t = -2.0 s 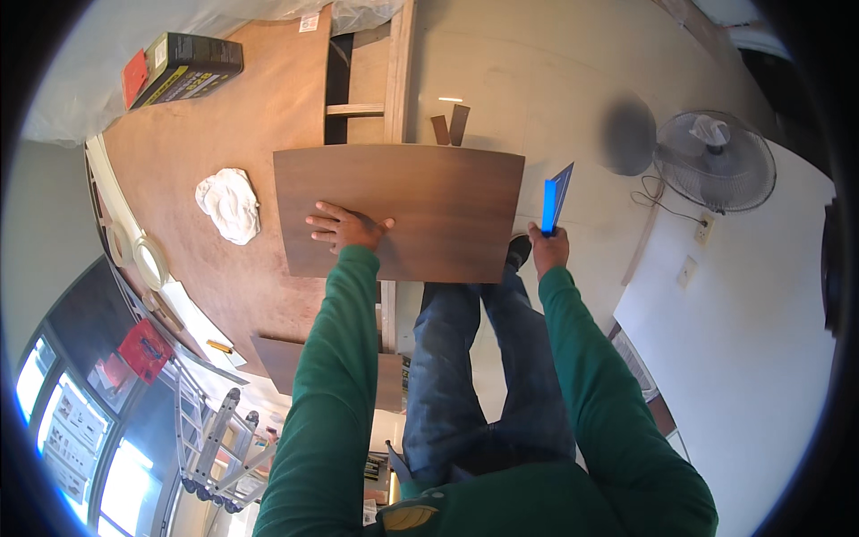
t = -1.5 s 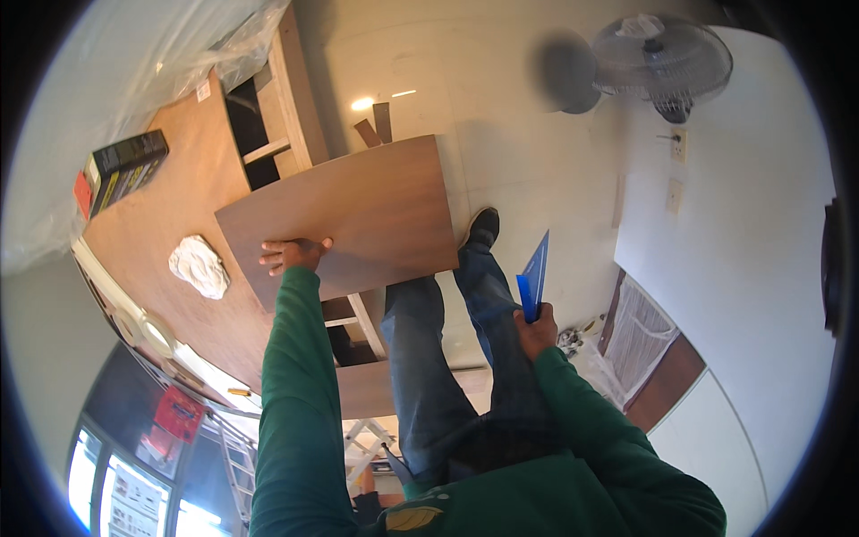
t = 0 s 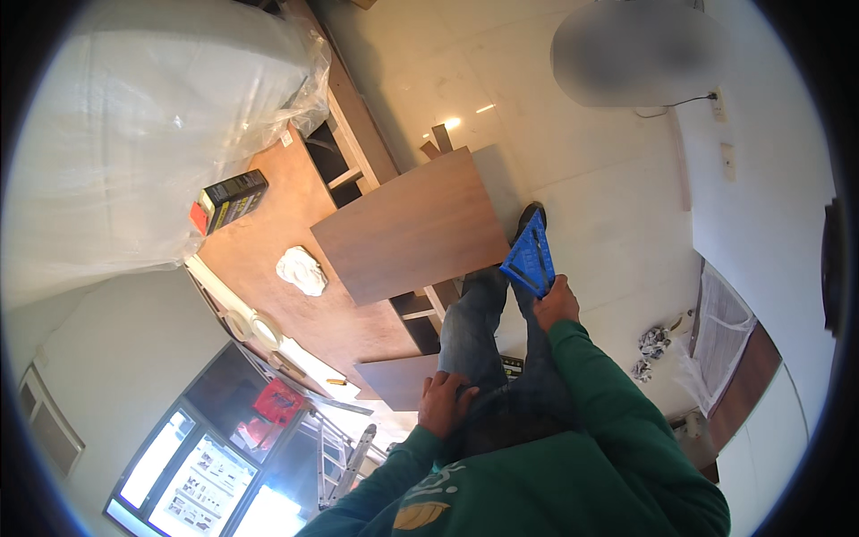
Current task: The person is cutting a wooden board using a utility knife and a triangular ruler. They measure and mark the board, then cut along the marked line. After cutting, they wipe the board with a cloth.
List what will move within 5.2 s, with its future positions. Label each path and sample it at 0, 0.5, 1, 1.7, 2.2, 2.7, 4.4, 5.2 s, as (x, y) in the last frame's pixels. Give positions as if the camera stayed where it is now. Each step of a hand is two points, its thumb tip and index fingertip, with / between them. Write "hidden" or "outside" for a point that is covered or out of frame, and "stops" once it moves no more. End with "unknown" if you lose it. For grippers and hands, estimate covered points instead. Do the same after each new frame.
blue triangular ruler: (532, 260) (537, 240) (562, 244) (623, 274) (607, 276) (587, 278) (282, 228) (276, 233)
left hand: (475, 390)/(462, 383) (473, 424)/(468, 416) (507, 387)/(494, 356) (476, 213)/(479, 192) (471, 210)/(487, 187) (467, 210)/(480, 188) (298, 232)/(302, 231) (312, 330)/(312, 329)
right hand: (538, 297)/(555, 285) (533, 283)/(552, 269) (526, 270)/(544, 272) (575, 268)/(571, 271) (572, 265)/(568, 267) (552, 273)/(554, 275) (449, 268)/(458, 263) (395, 271)/(432, 280)

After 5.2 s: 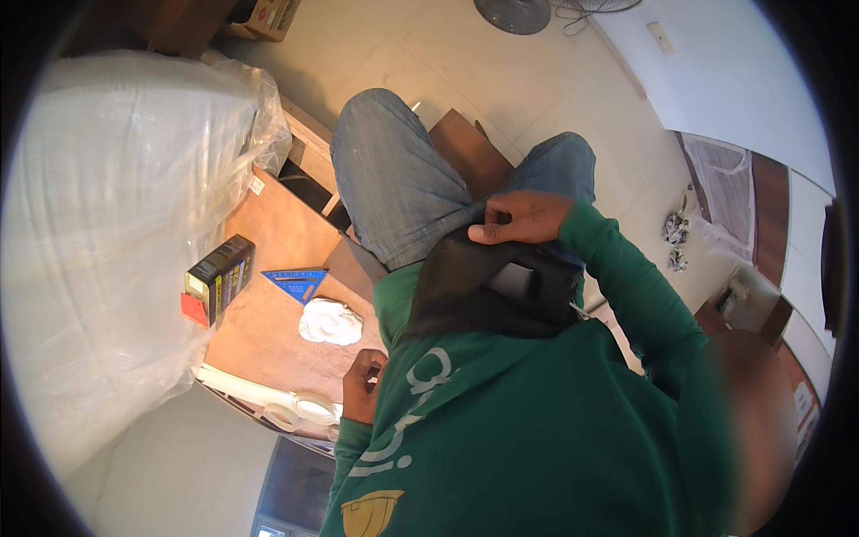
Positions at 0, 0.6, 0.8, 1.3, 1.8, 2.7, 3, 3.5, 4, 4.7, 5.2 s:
blue triangular ruler: (298, 283) (298, 283) (298, 283) (298, 283) (298, 283) (298, 283) (298, 283) (300, 292) (274, 298) (547, 85) (559, 100)
left hand: (389, 366)/(387, 366) (382, 352)/(379, 344) (385, 336)/(381, 326) (398, 298)/(396, 285) (501, 281)/(502, 275) (611, 321)/(618, 312) (293, 156)/(292, 151) (301, 297)/(319, 299) (275, 299)/(288, 299) (522, 124)/(507, 125) (477, 117)/(480, 95)
right hand: (473, 235)/(501, 238) (497, 232)/(500, 220) (514, 236)/(514, 220) (472, 218)/(487, 205) (575, 271)/(570, 256) (531, 368)/(524, 367) (567, 347)/(561, 348) (658, 229)/(659, 223) (516, 144)/(534, 107) (489, 176)/(507, 112) (544, 126)/(540, 133)

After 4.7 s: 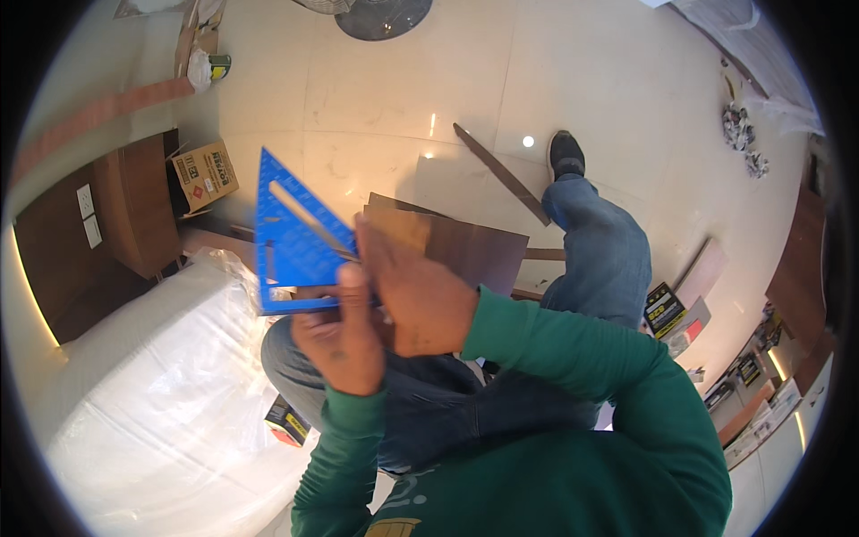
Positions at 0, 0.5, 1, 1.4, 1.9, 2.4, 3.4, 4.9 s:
blue triangular ruler: (295, 248) (426, 141) (426, 151) (417, 223) (416, 237) (407, 240) (389, 237) (422, 227)
left hand: (354, 271)/(347, 276) (380, 209)/(372, 177) (415, 226)/(411, 208) (381, 205)/(383, 203) (378, 196)/(389, 201) (378, 200)/(381, 197) (352, 198)/(364, 192) (387, 189)/(393, 196)
right hand: (380, 329)/(363, 228) (446, 177)/(458, 179) (445, 182)/(455, 175) (457, 246)/(443, 218) (451, 263)/(442, 228) (442, 269)/(433, 232) (413, 253)/(417, 244) (456, 252)/(442, 221)

